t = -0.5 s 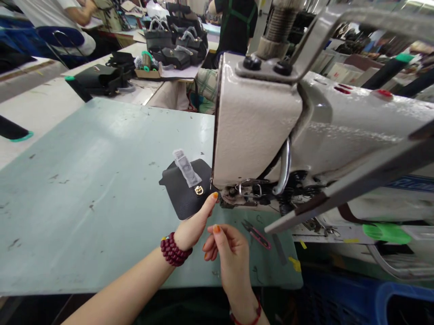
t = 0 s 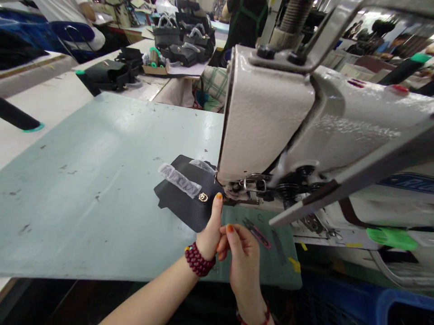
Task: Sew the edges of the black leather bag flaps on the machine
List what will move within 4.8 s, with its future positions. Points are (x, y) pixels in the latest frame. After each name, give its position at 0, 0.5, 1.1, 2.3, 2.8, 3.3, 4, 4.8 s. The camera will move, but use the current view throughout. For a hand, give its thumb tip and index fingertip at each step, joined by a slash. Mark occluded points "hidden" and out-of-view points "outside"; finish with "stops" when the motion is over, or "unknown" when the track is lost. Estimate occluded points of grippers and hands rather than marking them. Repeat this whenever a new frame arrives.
black leather bag flap with wrapped handle: (190, 192) (189, 203) (189, 203) (192, 209) (192, 209) (192, 209) (193, 206) (180, 202)
black leather bag flap with wrapped handle: (203, 168) (203, 168) (203, 168) (199, 169) (137, 132) hidden hidden hidden
pink-handled thread snips: (257, 234) (257, 234) (257, 234) (251, 229) (218, 208) (203, 218) (276, 236) (276, 236)
right hand: (228, 225)/(218, 234) (235, 217)/(228, 226) (221, 200)/(216, 217) (260, 235)/(256, 229) (222, 213)/(224, 210) (211, 220)/(209, 225) (230, 221)/(224, 211) (226, 205)/(218, 222)

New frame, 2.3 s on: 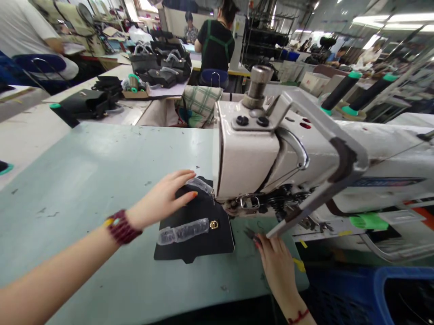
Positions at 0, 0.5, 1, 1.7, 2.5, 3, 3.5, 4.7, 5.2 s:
black leather bag flap with wrapped handle: (195, 230) (195, 230) (195, 230) (193, 226) (180, 225) (181, 220) (184, 220) (188, 219) (189, 222)
black leather bag flap with wrapped handle: (195, 189) (129, 163) hidden hidden hidden hidden hidden hidden hidden
pink-handled thread snips: (254, 237) (220, 226) (207, 239) (277, 241) stops
left hand: (191, 208)/(196, 196) (115, 170)/(109, 171) unknown
right hand: (262, 242)/(258, 236) (224, 228)/(225, 225) (215, 238)/(212, 243) (233, 234)/(225, 225) (226, 219)/(221, 237) (226, 227)/(220, 242) (223, 222)/(218, 239) (223, 211)/(223, 234) (223, 210)/(224, 234)

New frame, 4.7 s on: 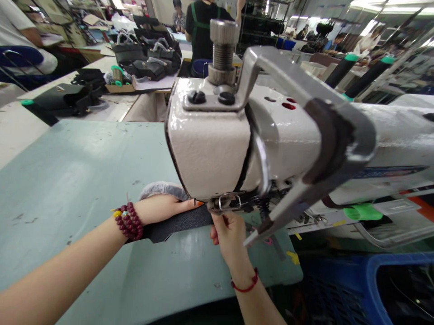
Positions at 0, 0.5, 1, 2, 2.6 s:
right hand: (213, 209)/(214, 232) (213, 207)/(214, 232) (226, 213)/(216, 227) (216, 218)/(216, 228) (215, 210)/(214, 225)

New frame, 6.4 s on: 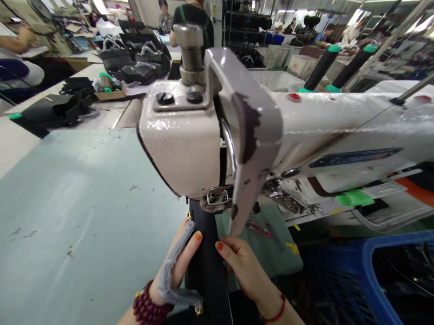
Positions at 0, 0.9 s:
right hand: (216, 242)/(213, 258) (216, 243)/(226, 267)

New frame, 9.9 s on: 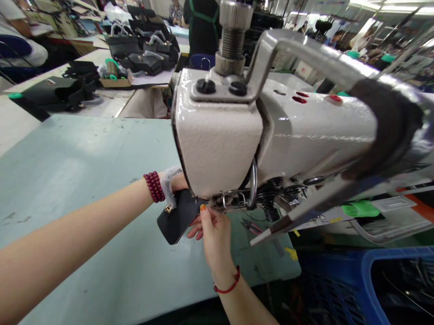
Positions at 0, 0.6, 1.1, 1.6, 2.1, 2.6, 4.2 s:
black leather bag flap with wrapped handle: (183, 209) (185, 209) (198, 219) (197, 216) (196, 218) (197, 218) (197, 214)
right hand: (202, 207)/(193, 225) (200, 207)/(195, 220) (211, 213)/(210, 229) (212, 214)/(209, 227) (212, 214)/(211, 229) (212, 213)/(212, 228) (212, 208)/(218, 228)

